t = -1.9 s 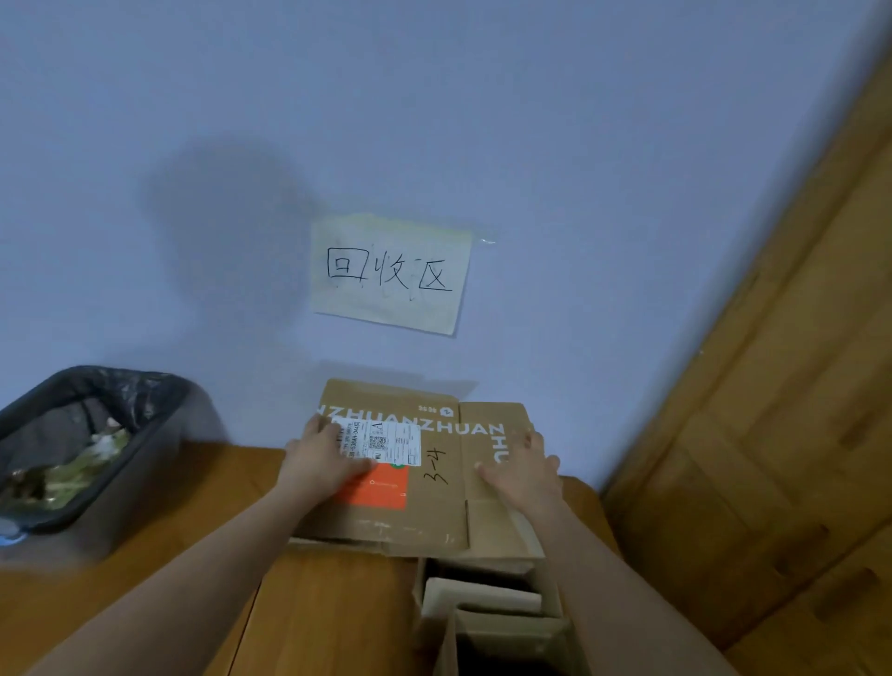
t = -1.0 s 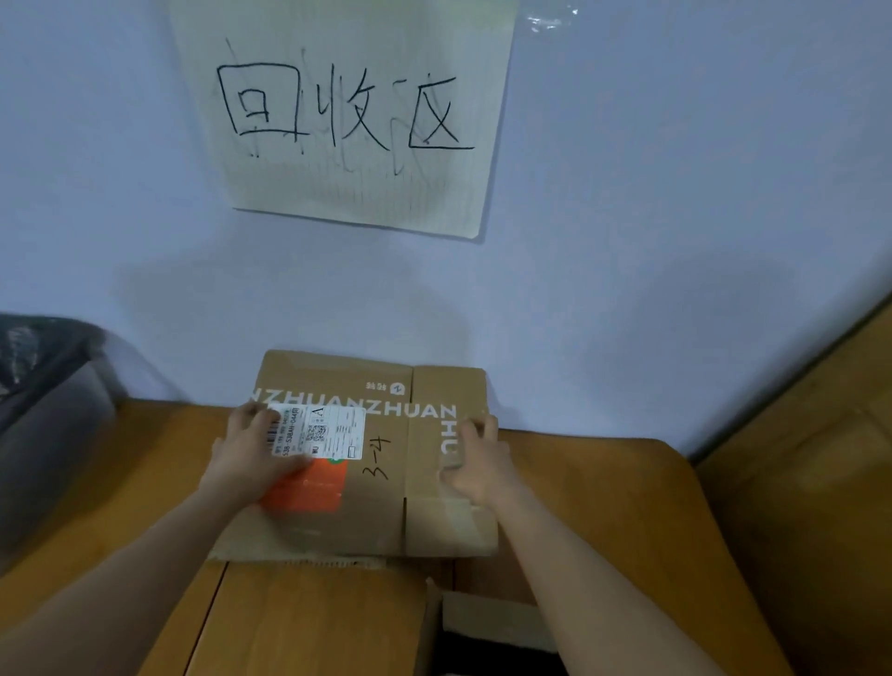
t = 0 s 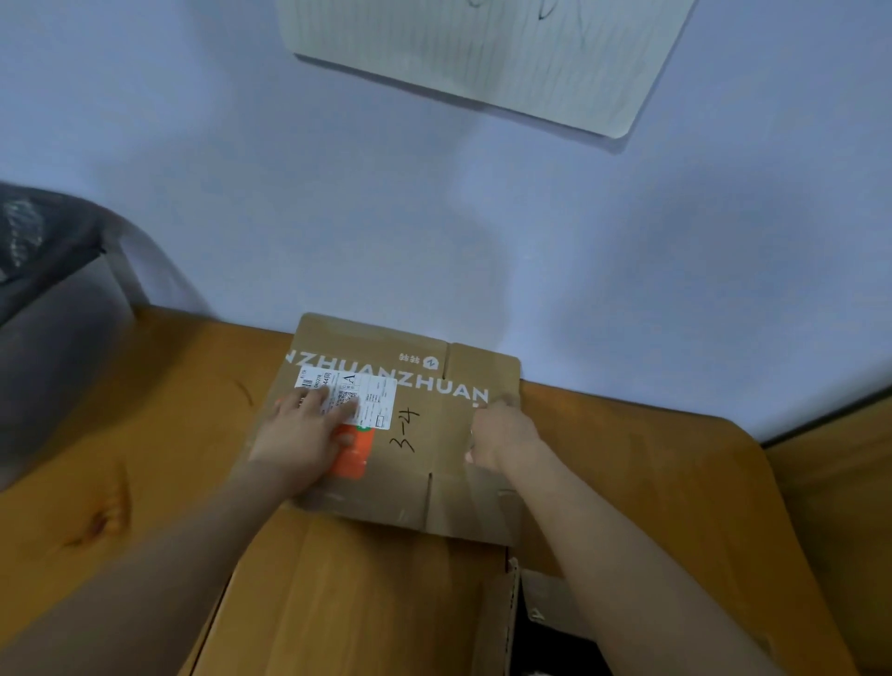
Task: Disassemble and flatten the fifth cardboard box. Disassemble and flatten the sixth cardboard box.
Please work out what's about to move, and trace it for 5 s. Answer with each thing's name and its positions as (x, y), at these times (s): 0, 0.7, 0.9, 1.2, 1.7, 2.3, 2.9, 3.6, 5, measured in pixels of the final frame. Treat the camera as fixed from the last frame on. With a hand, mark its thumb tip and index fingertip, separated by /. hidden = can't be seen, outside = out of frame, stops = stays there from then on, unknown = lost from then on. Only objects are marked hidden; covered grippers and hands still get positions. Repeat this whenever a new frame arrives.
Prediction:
flattened cardboard box with orange label: (393, 426) (384, 425) (387, 415) stops
small plain cardboard box: (539, 630) (539, 630) (539, 630) (539, 630) (583, 617) (570, 603) (690, 593) hidden hidden
left hand: (353, 427)/(355, 390) (370, 449)/(362, 420) (370, 451)/(369, 435) (500, 591)/(487, 482) outside/(576, 581) outside/(604, 560) outside/(869, 600) unknown
right hand: (470, 446)/(481, 429) (478, 440)/(474, 453) (553, 445)/(552, 476) (640, 539)/(633, 561) outside/(673, 592) outside/(635, 574) outside unknown

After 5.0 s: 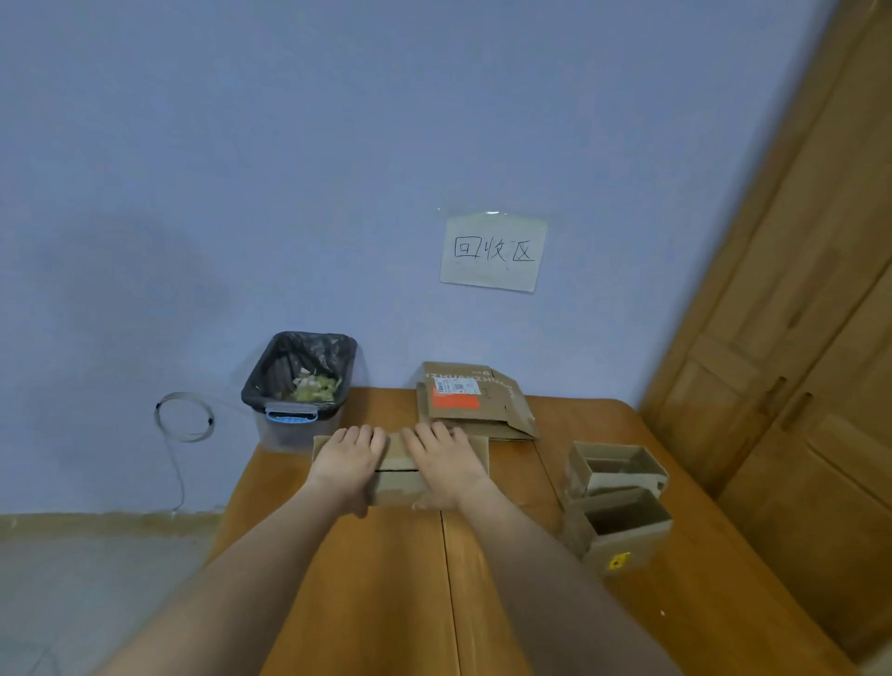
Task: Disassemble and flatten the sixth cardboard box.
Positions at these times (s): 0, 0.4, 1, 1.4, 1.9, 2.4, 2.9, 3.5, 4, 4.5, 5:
small plain cardboard box: (399, 471) (366, 500) (350, 558) (350, 582) (346, 586) (345, 592) (339, 543) (381, 558) (399, 562) (416, 540) (404, 561)
left hand: (364, 509)/(377, 430) (341, 502)/(354, 460) (337, 596)/(348, 527) (323, 650)/(345, 561) (343, 568)/(338, 521) (332, 570)/(335, 519) (315, 502)/(331, 478) (406, 528)/(406, 504) (427, 560)/(427, 511) (419, 569)/(443, 501) (437, 611)/(434, 518)
right hand: (412, 502)/(404, 424) (374, 530)/(380, 474) (341, 598)/(356, 535) (338, 644)/(348, 592) (337, 576)/(344, 522) (330, 581)/(345, 518) (322, 534)/(338, 475) (376, 552)/(424, 503) (413, 553)/(442, 515) (431, 569)/(444, 542) (442, 569)/(435, 552)

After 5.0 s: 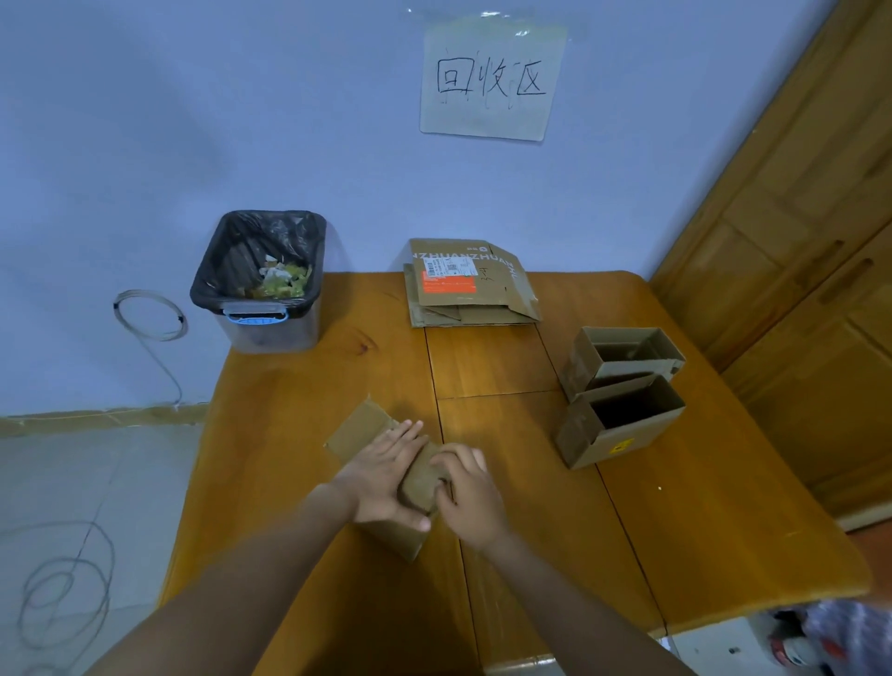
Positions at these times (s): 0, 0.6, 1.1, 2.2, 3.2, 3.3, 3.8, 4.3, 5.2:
small plain cardboard box: (396, 477) (386, 480) (386, 479) (442, 480) (393, 488) (393, 488) (391, 492) (393, 501) (368, 494)
left hand: (434, 526)/(428, 427) (429, 535)/(424, 433) (428, 533)/(425, 433) (454, 479)/(446, 409) (366, 498)/(366, 441) (367, 501)/(371, 437) (362, 511)/(364, 455) (380, 536)/(382, 447) (354, 527)/(354, 444)
right hand: (439, 481)/(430, 463) (432, 489)/(421, 470) (430, 475)/(436, 483) (450, 417)/(452, 421) (370, 464)/(369, 468) (370, 462)/(370, 468) (390, 441)/(383, 450) (384, 459)/(378, 467) (381, 480)/(377, 481)

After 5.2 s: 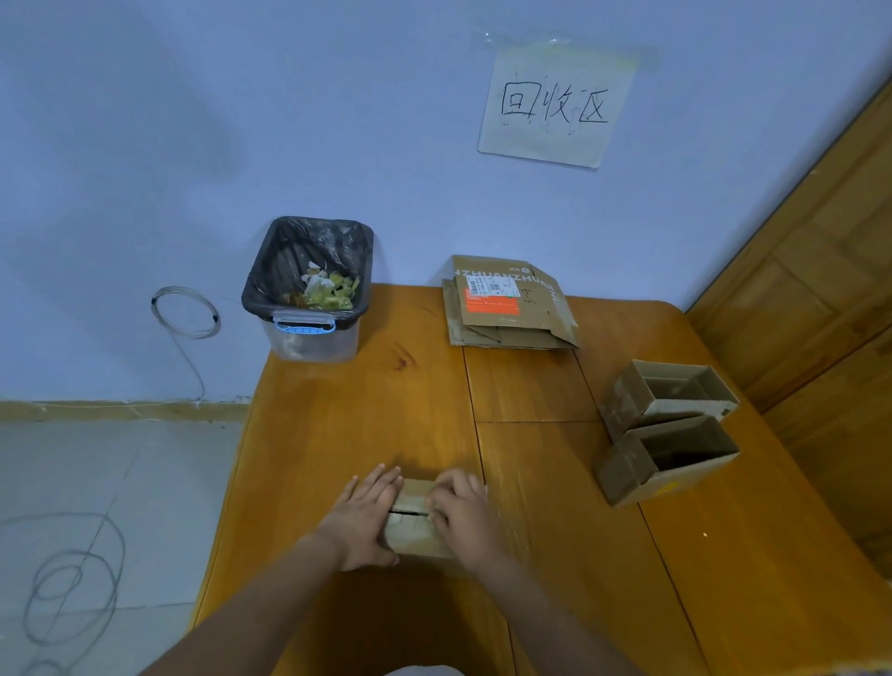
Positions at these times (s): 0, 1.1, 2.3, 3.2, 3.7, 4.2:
small plain cardboard box: (417, 523) (428, 522) (426, 519) (398, 503) (405, 503) (407, 505)
left hand: (401, 557)/(401, 468) (395, 559)/(399, 471) (449, 563)/(443, 469) (429, 543)/(431, 452) stops
right hand: (431, 509)/(427, 509) (456, 553)/(429, 512) (490, 571)/(467, 523) (425, 530)/(418, 475) (458, 551)/(444, 502) (489, 552)/(472, 515)

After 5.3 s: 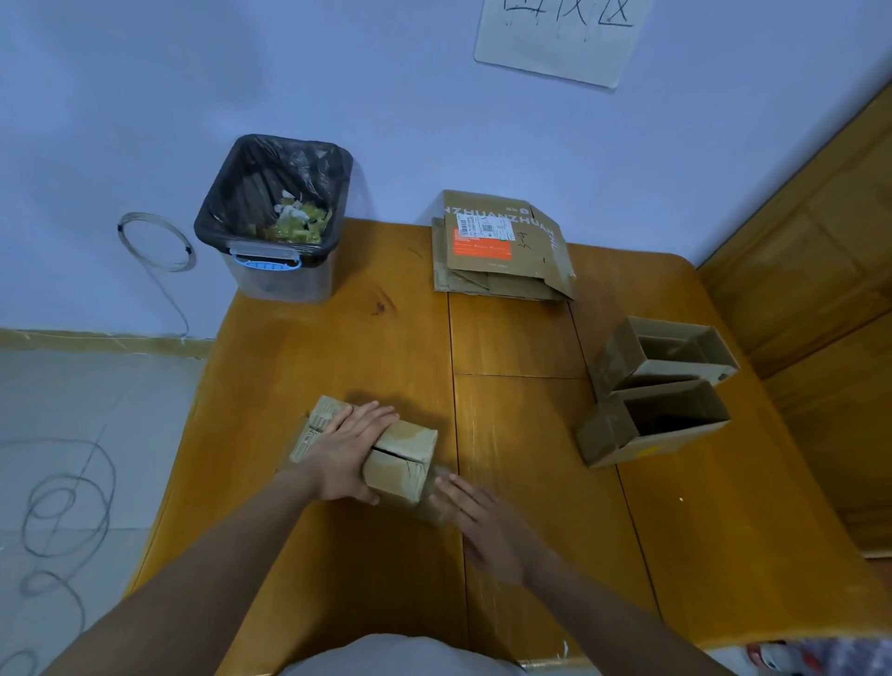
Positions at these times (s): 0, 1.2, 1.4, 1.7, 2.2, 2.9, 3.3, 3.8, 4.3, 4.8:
small plain cardboard box: (369, 456) (369, 456) (371, 452) (366, 424) (329, 341) (325, 331) (324, 331) (322, 331) (323, 343) (356, 420)
crumpled strip of packing tape: (436, 488) (437, 462) (435, 454) (435, 417) (414, 319) (312, 207) (300, 229) hidden hidden hidden
left hand: (384, 498)/(397, 407) (384, 498)/(397, 406) (386, 494)/(399, 404) (386, 459)/(394, 374) (356, 366)/(348, 295) (353, 355)/(348, 290) (353, 356)/(349, 294) (353, 356)/(347, 292) (352, 369)/(346, 306) (383, 453)/(373, 376)
right hand: (463, 541)/(433, 493) (436, 470)/(432, 443) (430, 460)/(432, 441) (428, 422)/(436, 415) (402, 322)/(408, 314) (313, 211)/(306, 191) (308, 233)/(310, 240) (310, 214)/(300, 197) (365, 298)/(363, 299) (398, 394)/(394, 384)

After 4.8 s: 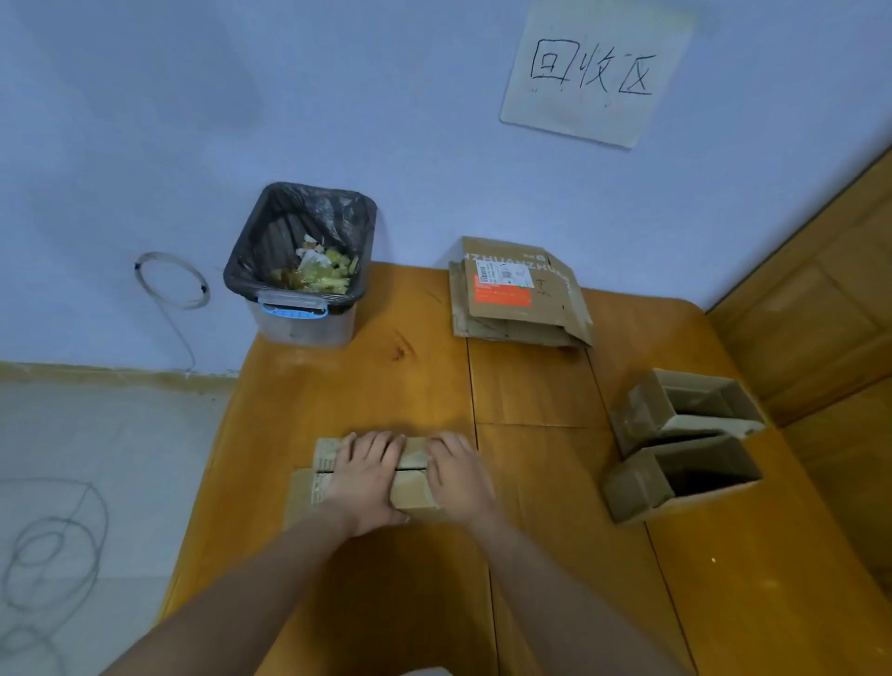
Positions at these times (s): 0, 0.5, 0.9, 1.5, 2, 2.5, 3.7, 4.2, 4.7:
small plain cardboard box: (385, 479) (401, 510) (400, 500) (392, 515) (389, 525) (387, 513) (390, 507) (387, 509) (390, 499)
left hand: (413, 515)/(401, 432) (407, 496)/(399, 458) (394, 476)/(400, 466) (408, 548)/(396, 457) (407, 572)/(402, 457) (412, 572)/(399, 452) (412, 565)/(392, 453) (408, 540)/(386, 474) (352, 540)/(327, 464)
right hand: (429, 452)/(423, 440) (441, 492)/(433, 464) (435, 475)/(429, 452) (434, 538)/(422, 490) (423, 561)/(423, 511) (408, 488)/(420, 437) (413, 487)/(415, 438) (417, 522)/(407, 483) (457, 501)/(460, 457)

